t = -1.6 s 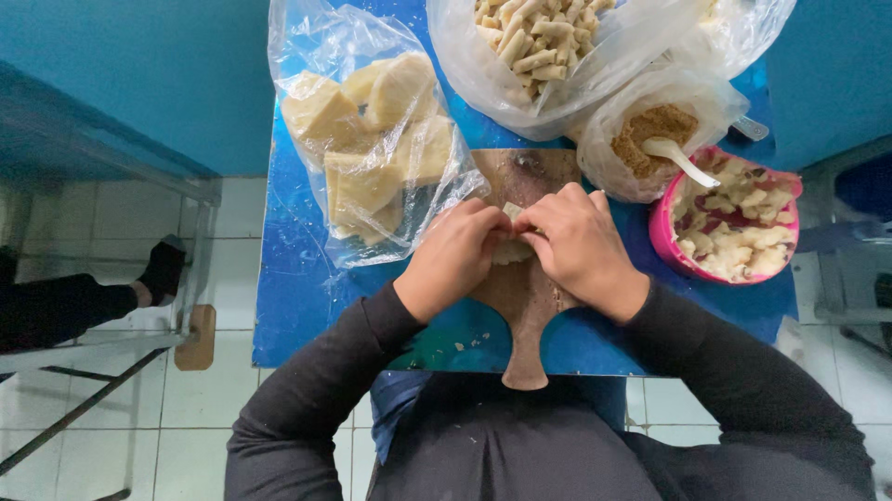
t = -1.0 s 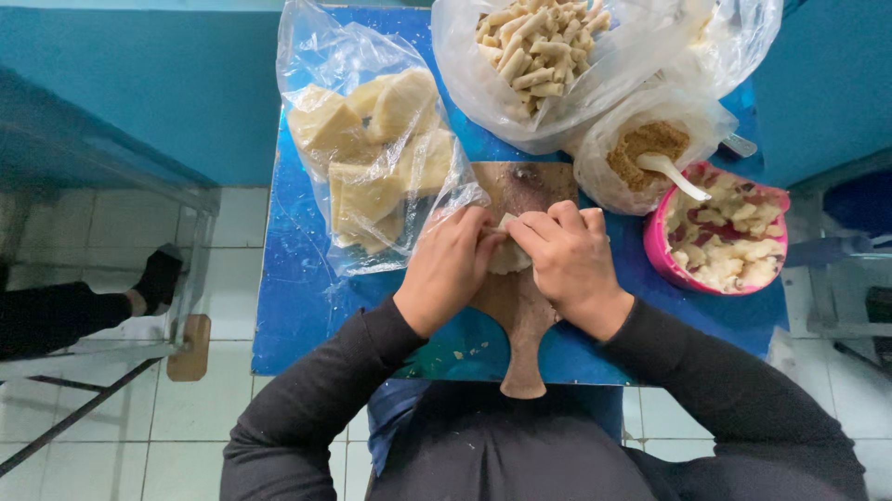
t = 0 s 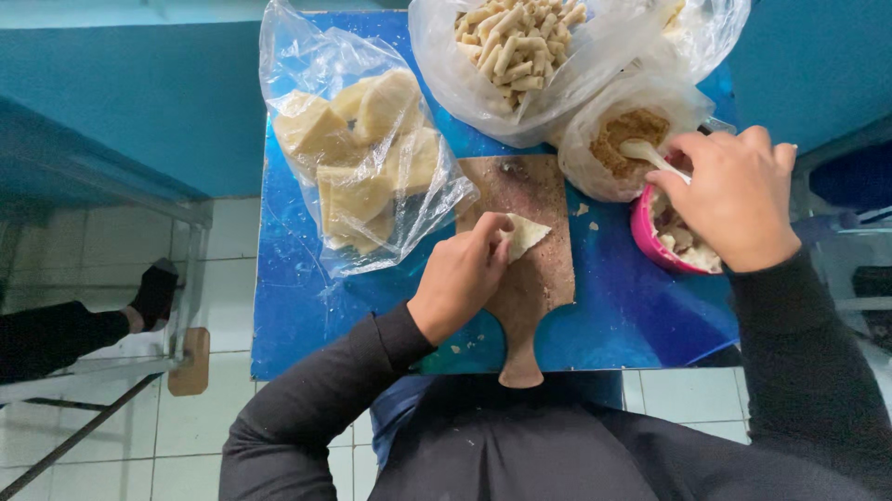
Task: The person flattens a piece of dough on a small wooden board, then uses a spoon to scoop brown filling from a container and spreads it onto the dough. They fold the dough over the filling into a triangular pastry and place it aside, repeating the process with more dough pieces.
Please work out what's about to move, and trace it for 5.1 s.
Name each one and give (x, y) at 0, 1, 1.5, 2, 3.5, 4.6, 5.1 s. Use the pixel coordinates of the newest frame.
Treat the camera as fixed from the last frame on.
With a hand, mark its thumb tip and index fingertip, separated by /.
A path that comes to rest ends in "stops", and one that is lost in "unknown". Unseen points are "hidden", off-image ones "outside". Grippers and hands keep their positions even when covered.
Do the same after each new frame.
triangular dough wrapper: (521, 237) (555, 228) (545, 269) (551, 281) stops
small rolled pastry: hidden hidden hidden hidden (587, 211) (580, 253) (580, 251)
left hand: (511, 245)/(504, 231) (533, 225)/(532, 222) (493, 269)/(496, 263) (511, 83)/(514, 79) (576, 214)/(586, 198) (570, 255)/(570, 206) (569, 252)/(571, 199)
right hand: (654, 179)/(678, 160) (705, 230)/(720, 213) (729, 268)/(742, 254) (734, 268)/(745, 259) (662, 289)/(680, 263) (626, 276)/(594, 247) (625, 283)/(590, 253)

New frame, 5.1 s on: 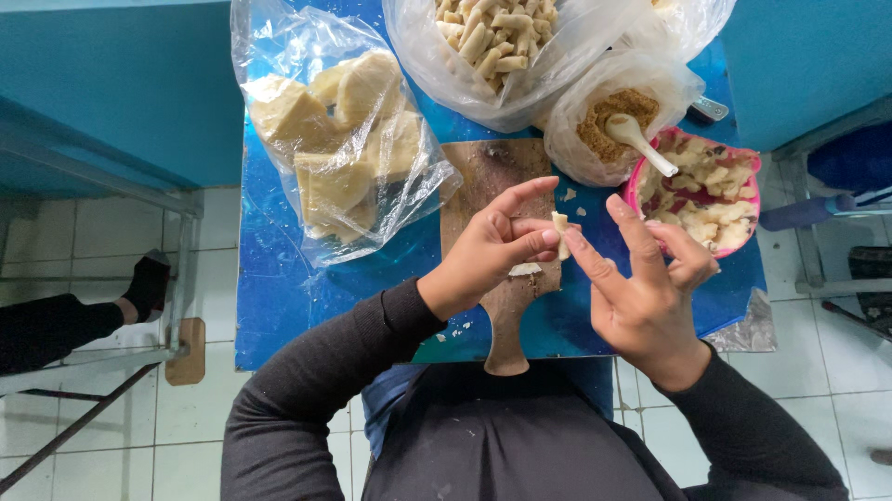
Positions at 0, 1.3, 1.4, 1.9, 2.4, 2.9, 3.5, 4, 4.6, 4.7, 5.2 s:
triangular dough wrapper: (525, 267) (525, 267) (525, 267) (525, 267) (504, 252) (481, 238) (466, 238) (466, 238) (463, 247) (460, 249) (456, 253)
small rolled pastry: (562, 235) (524, 91) (528, 51) hidden hidden hidden hidden hidden hidden hidden hidden
left hand: (550, 236)/(554, 182) (528, 102)/(527, 72) (531, 57)/(521, 30) (504, 42)/(500, 8) (487, 259)/(476, 249) (489, 254)/(490, 241) (495, 259)/(477, 235) (480, 261)/(465, 248) (469, 257)/(464, 251) stops
right hand: (607, 268)/(571, 237) (552, 262)/(514, 236) (552, 261)/(508, 229) (547, 256)/(507, 231) (639, 264)/(660, 240) (638, 248)/(659, 237) (539, 254)/(494, 223) (539, 251)/(500, 217) (583, 270)/(563, 241) (628, 206)/(639, 181) (675, 150)/(672, 142)

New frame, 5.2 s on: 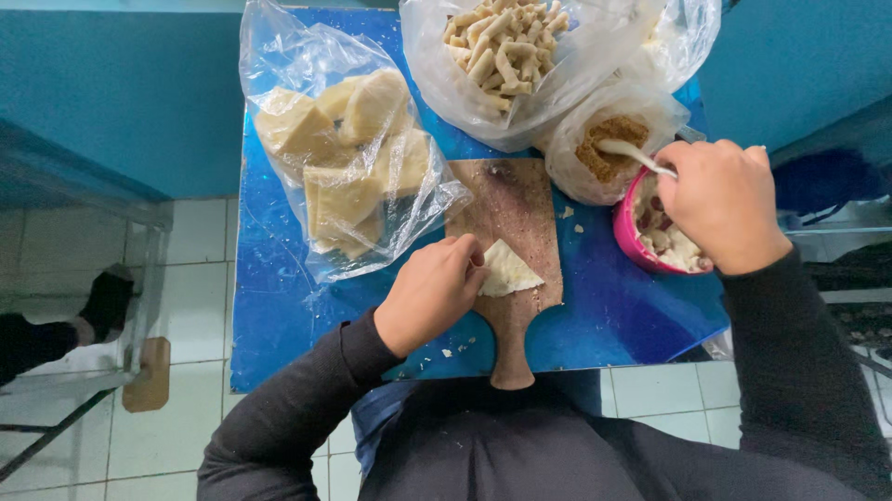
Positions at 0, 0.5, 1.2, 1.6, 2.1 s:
white plastic spoon: (636, 154) (637, 151) (533, 264) (532, 266) (613, 159)
right hand: (666, 173)/(663, 166) (670, 142)/(669, 143) (579, 272)/(570, 257) (593, 300)/(567, 277) (597, 219)/(600, 207)

